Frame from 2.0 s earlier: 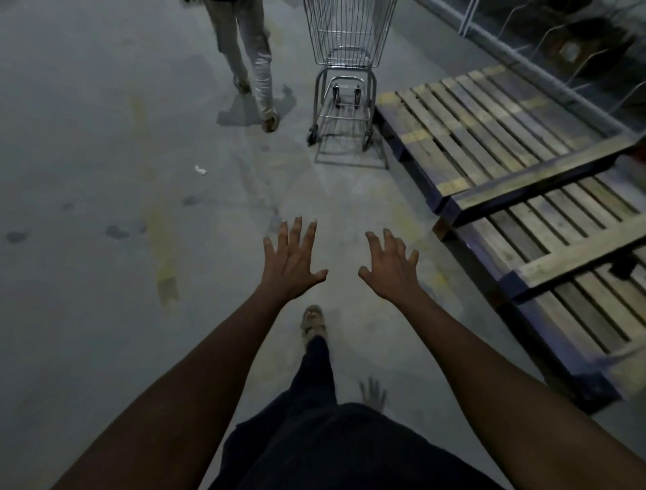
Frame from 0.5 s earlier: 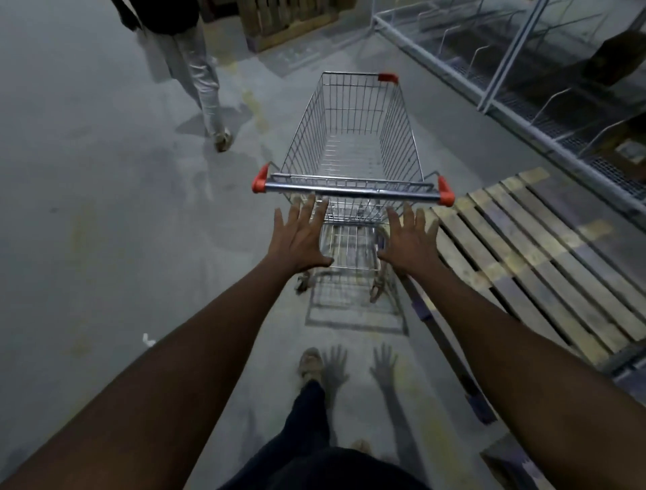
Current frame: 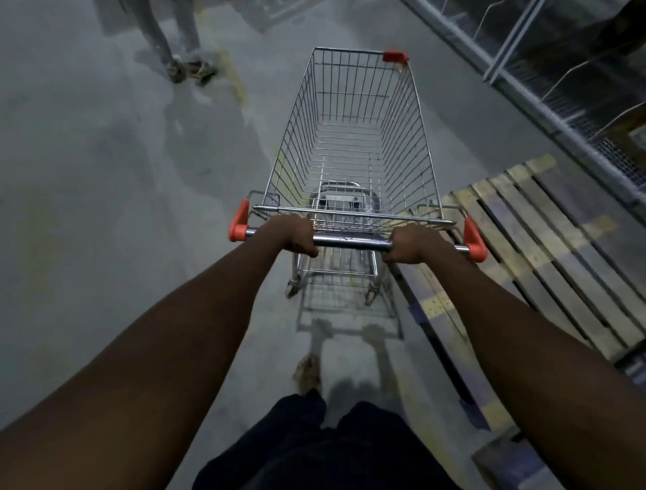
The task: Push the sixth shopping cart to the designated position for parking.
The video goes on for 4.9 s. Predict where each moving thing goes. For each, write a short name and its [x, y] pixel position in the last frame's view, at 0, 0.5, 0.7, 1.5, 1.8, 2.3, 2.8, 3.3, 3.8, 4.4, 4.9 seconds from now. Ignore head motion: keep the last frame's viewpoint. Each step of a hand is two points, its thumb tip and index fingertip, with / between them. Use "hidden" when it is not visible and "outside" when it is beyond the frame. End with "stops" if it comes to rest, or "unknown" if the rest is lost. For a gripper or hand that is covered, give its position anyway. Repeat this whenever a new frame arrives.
wire shopping cart with orange corners: [351, 157] [353, 196] [349, 239] outside outside hidden hidden hidden hidden hidden hidden
left hand: [318, 254]/[307, 241] [301, 281]/[289, 273] [306, 319]/[292, 314] outside outside outside unknown
right hand: [383, 258]/[395, 250] [383, 282]/[391, 277] [391, 305]/[395, 295] outside outside outside unknown

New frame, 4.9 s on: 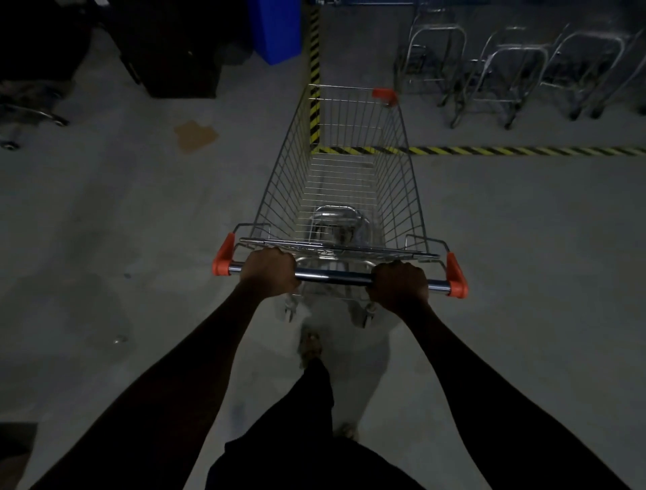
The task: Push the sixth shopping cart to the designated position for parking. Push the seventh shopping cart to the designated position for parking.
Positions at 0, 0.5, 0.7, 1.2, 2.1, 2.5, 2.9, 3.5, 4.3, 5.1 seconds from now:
wire shopping cart with orange corners: [343, 187] [362, 115] [370, 99] [378, 54] [367, 5] outside outside outside outside hidden
left hand: [297, 279]/[283, 270] [328, 145]/[318, 142] [337, 116]/[328, 114] [359, 53]/[352, 52] outside outside outside outside outside outside
right hand: [370, 282]/[384, 284] [385, 153]/[395, 153] [392, 125]/[401, 127] [407, 57]/[415, 60] outside outside outside outside outside outside

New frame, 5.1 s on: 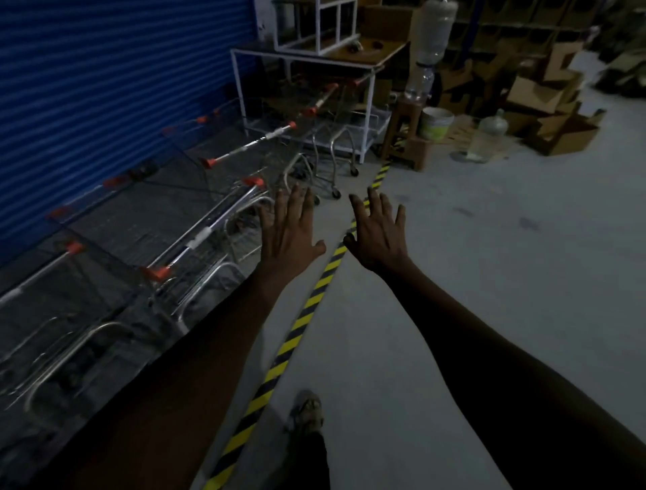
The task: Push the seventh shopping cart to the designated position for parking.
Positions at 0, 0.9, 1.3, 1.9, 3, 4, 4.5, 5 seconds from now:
wire shopping cart with orange corners: [283, 109] [283, 109] [283, 109] [283, 109] [283, 109] [319, 100] [311, 97] [328, 97]
left hand: [321, 247]/[307, 191] [361, 181]/[358, 150] [390, 142]/[382, 119] [393, 116]/[384, 98] [381, 73]/[362, 70] [364, 80]/[359, 83] [356, 78]/[351, 81] [375, 79]/[370, 82]
right hand: [345, 234]/[356, 193] [383, 183]/[393, 165] [408, 143]/[414, 127] [408, 114]/[411, 101] [389, 81]/[383, 70] [371, 73]/[370, 73] [363, 72]/[362, 72] [384, 74]/[384, 72]

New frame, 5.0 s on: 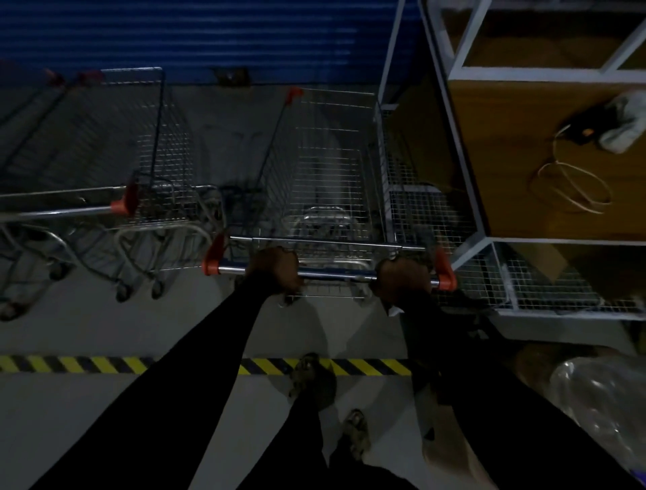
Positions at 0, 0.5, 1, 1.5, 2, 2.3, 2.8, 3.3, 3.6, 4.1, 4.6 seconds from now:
wire shopping cart with orange corners: [328, 187] [325, 215] [321, 216] [323, 216] [324, 214] [324, 214] [331, 214] stops
wire shopping cart with orange corners: [106, 152] [106, 152] [106, 152] [106, 152] [106, 152] [106, 152] [106, 152] [106, 152] [106, 152] [113, 166] [117, 156]
left hand: [304, 280]/[289, 271] [306, 327]/[287, 327] [298, 328]/[282, 319] [298, 327]/[281, 316] [294, 330]/[279, 320] [288, 344]/[280, 311] [152, 327]/[128, 284] [28, 317]/outside [7, 266]/outside outside outside
right hand: [382, 296]/[393, 289] [387, 329]/[396, 320] [374, 329]/[385, 320] [371, 328]/[383, 322] [380, 348]/[391, 342] [348, 342]/[362, 331] [196, 325]/[209, 280] [57, 309]/[62, 247] [49, 255]/[51, 205] [48, 228]/[58, 194] [77, 208]/[96, 206]

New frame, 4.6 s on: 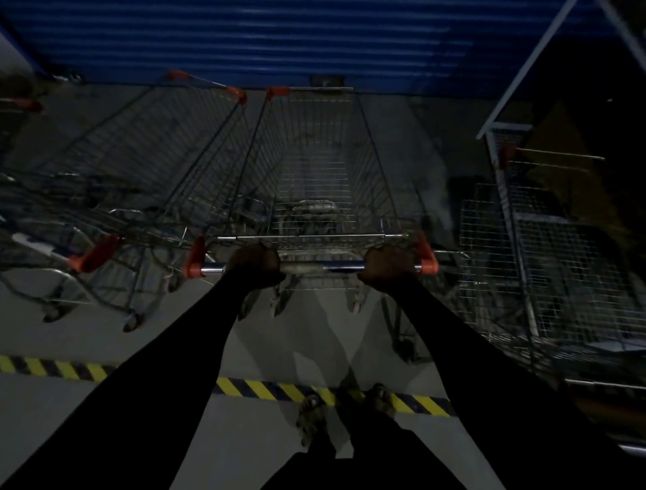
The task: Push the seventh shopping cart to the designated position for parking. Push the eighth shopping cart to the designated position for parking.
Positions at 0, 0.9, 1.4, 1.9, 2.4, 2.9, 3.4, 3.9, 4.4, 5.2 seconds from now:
wire shopping cart with orange corners: [313, 187] [360, 146] [359, 181] [362, 222] [366, 246] [370, 254] [368, 251] [368, 249] stops
left hand: [264, 296]/[256, 278] [331, 214]/[318, 200] [336, 267]/[320, 255] [337, 340]/[324, 323] [342, 389]/[325, 376] [347, 407]/[329, 386] [344, 400]/[328, 378] [344, 401]/[328, 382] [318, 433]/[304, 374] [62, 450]/[3, 388]
right hand: [364, 266]/[374, 262] [418, 207]/[422, 210] [426, 281]/[433, 275] [435, 361]/[445, 356] [450, 402]/[458, 406] [445, 417]/[458, 405] [451, 409]/[454, 396] [435, 416]/[451, 401] [357, 425]/[371, 362] [83, 422]/[99, 355]

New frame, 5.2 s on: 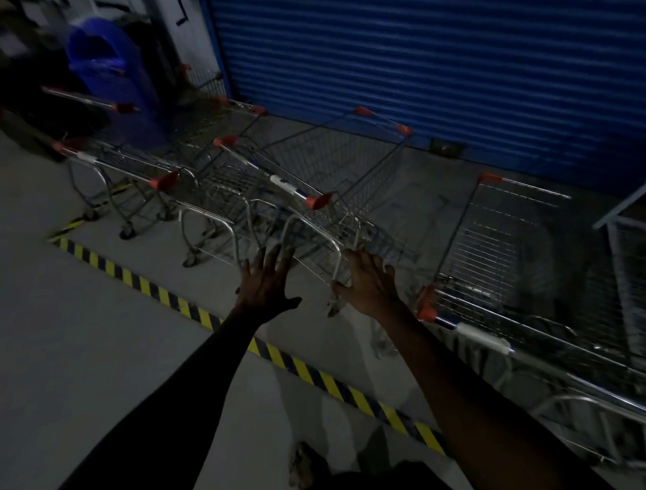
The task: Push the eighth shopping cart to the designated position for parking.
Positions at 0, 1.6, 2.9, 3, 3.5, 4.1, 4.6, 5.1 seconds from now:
wire shopping cart with orange corners: [323, 167] [335, 169] [353, 194] [355, 193] [375, 164] [388, 151] [369, 170] [347, 194]
left hand: [300, 304]/[287, 249] [241, 168]/[249, 163] [285, 218]/[282, 212] [288, 217]/[284, 212] [319, 173]/[314, 171] [335, 157]/[333, 154] [311, 186]/[308, 182] [281, 226]/[279, 218]
right hand: [331, 285]/[346, 249] [273, 185]/[285, 181] [332, 230]/[341, 234] [335, 227]/[345, 229] [354, 193]/[361, 193] [374, 170]/[381, 175] [353, 197]/[361, 198] [314, 251]/[332, 240]

